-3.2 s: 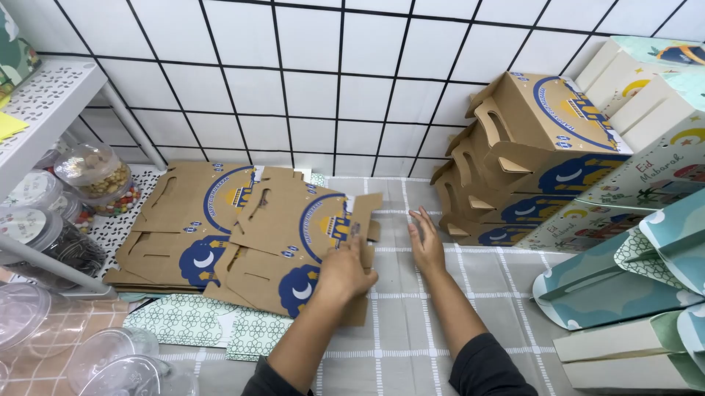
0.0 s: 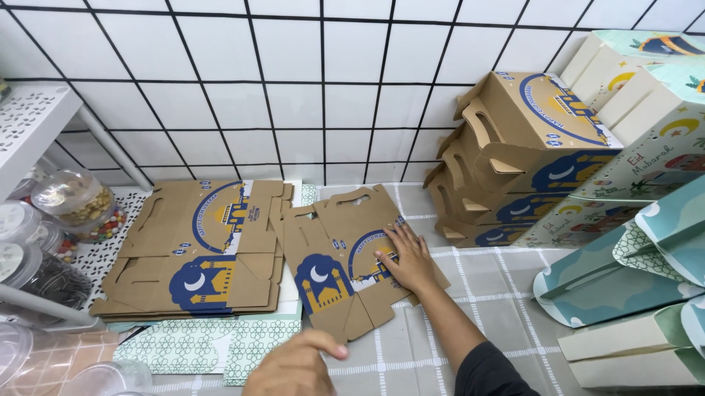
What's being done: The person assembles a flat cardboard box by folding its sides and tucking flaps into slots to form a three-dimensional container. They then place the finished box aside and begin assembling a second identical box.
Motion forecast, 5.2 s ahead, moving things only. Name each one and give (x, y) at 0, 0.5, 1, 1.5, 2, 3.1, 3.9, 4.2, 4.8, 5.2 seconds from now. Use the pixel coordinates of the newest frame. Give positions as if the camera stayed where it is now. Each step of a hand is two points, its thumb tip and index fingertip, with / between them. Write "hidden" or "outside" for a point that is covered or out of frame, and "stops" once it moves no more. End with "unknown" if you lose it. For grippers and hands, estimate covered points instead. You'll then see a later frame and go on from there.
brown printed cardboard gift box: (355, 259) (360, 253) (358, 253) (365, 247) (365, 244) (375, 239) (375, 237) (375, 237) (361, 235) (356, 236)
left hand: (323, 388)/outside (264, 235)/(259, 269) (338, 248)/(323, 224) (358, 243)/(360, 232) (386, 256)/(401, 264) (349, 253)/(343, 264) (369, 262)/(348, 233) (353, 242)/(343, 223) (306, 221)/(304, 215) (309, 232)/(302, 225)
right hand: (376, 251)/(385, 227) (384, 244)/(397, 227) (390, 247)/(385, 233) (389, 234)/(378, 242) (391, 234)/(370, 238) (382, 250)/(397, 260) (388, 250)/(400, 232) (386, 248)/(397, 230) (384, 244)/(384, 233) (400, 247)/(407, 233)

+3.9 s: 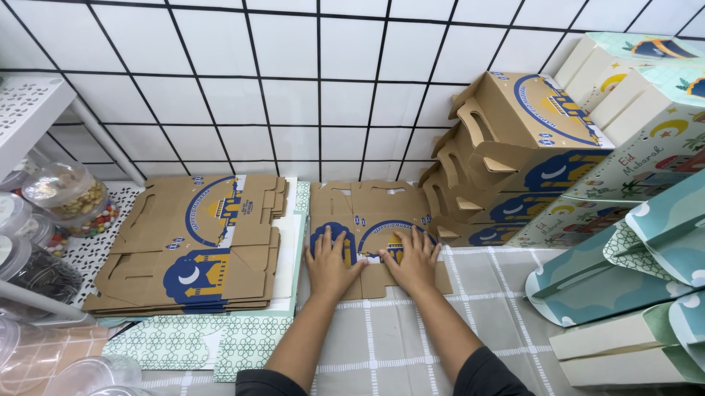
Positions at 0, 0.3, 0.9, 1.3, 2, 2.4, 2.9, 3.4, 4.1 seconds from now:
brown printed cardboard gift box: (370, 238) (370, 238) (356, 235) (351, 236) (350, 238) (350, 238) (361, 225) stops
left hand: (364, 263)/(344, 233) (349, 242)/(339, 223) (301, 220)/(299, 214) (304, 232)/(298, 224) (300, 247)/(285, 238) (302, 246)/(290, 244) (313, 248)/(303, 238) (313, 227)/(304, 209) (330, 244)/(321, 213)
right hand: (383, 250)/(396, 232) (382, 248)/(393, 230) (379, 244)/(379, 233) (396, 247)/(402, 234) (391, 251)/(407, 233) (393, 247)/(403, 233) (403, 237)/(407, 215) (394, 238)/(397, 217) (392, 244)/(404, 209)

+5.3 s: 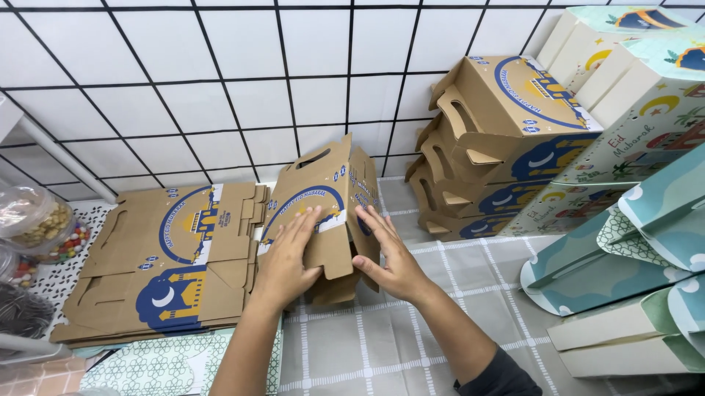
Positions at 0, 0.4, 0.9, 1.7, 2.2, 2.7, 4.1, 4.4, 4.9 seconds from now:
brown printed cardboard gift box: (325, 218) (280, 205) (320, 223) (340, 240) (344, 236) (318, 221) (330, 227) stops
left hand: (317, 269)/(319, 206) (266, 261)/(262, 240) (220, 273)/(255, 199) (308, 244)/(292, 244) (311, 238)/(293, 245) (271, 221)/(273, 227) (298, 241)/(284, 205) (301, 254)/(289, 225) (302, 256)/(297, 218)
right hand: (350, 257)/(354, 211) (375, 230)/(375, 202) (349, 259)/(349, 250) (337, 268)/(345, 252) (331, 272)/(340, 253) (384, 215)/(400, 189) (350, 266)/(360, 209) (356, 267)/(356, 228) (360, 257)/(361, 233)

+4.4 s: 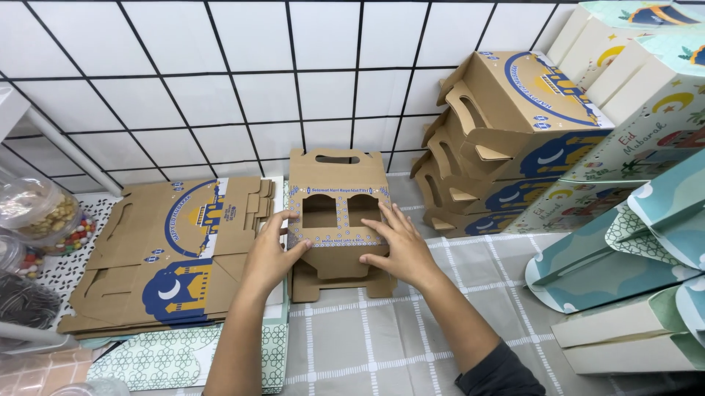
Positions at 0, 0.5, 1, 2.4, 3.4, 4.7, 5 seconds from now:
left hand: (308, 246)/(297, 218) (310, 248)/(305, 210) (311, 249)/(295, 206) (293, 221)/(278, 186) (313, 230)/(301, 212) (333, 254)/(315, 227) (321, 250)/(303, 229)
right hand: (363, 261)/(362, 222) (366, 251)/(368, 227) (367, 250)/(371, 215) (400, 219)/(382, 201) (371, 231)/(380, 196) (369, 235)/(382, 209) (399, 213)/(402, 196)

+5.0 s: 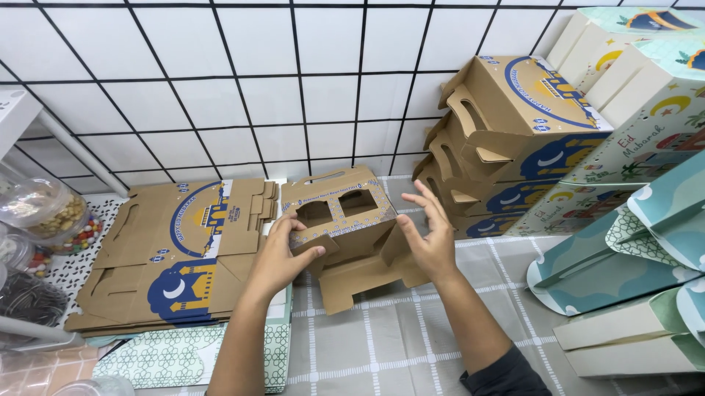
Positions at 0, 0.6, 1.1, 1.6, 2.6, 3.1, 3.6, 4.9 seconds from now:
brown printed cardboard gift box: (348, 233) (347, 226) (370, 205) (356, 210) (324, 215) (350, 206) (327, 206) (327, 209)
left hand: (323, 251)/(304, 231) (309, 238)/(290, 225) (316, 228)/(303, 224) (354, 266)/(329, 237) (349, 248)/(310, 214) (340, 281)/(311, 196) (318, 274)/(306, 219) (261, 235)/(270, 211)
right hand: (400, 215)/(403, 198) (493, 204)/(449, 178) (419, 211)/(394, 194) (368, 245)/(395, 196) (343, 289)/(366, 207) (379, 245)/(391, 195) (361, 281)/(361, 212) (383, 224)/(403, 189)

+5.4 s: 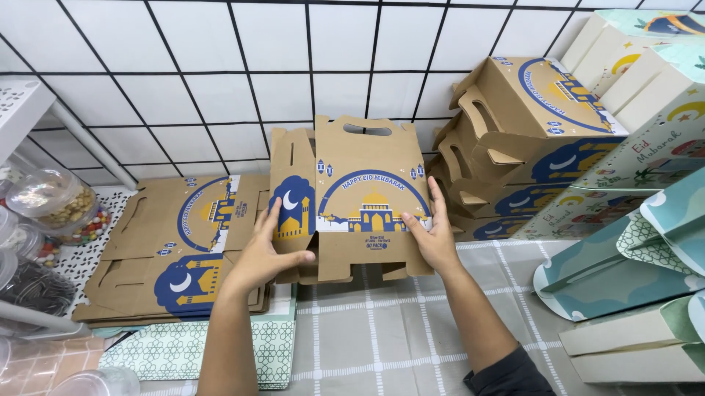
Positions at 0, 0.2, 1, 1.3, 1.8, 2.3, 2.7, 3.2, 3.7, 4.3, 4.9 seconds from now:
brown printed cardboard gift box: (355, 204) (357, 203) (348, 219) (346, 219) (347, 220) (347, 217) (346, 214) (345, 215) (351, 215) (350, 207) (352, 213)
left hand: (317, 260)/(279, 200) (310, 266)/(285, 202) (295, 252)/(297, 207) (294, 255)/(294, 211) (297, 255)/(296, 207) (318, 236)/(287, 199) (311, 226)/(281, 204) (307, 222)/(293, 225) (311, 225)/(305, 223) (307, 222)/(307, 213) (333, 232)/(293, 200)
right hand: (403, 214)/(430, 177) (409, 222)/(434, 183) (371, 269)/(384, 198) (375, 258)/(380, 201) (394, 231)/(382, 229) (375, 258)/(374, 211) (394, 235)/(387, 204) (386, 230)/(384, 210) (385, 227)/(402, 203) (379, 235)/(382, 220) (378, 229)/(412, 195)

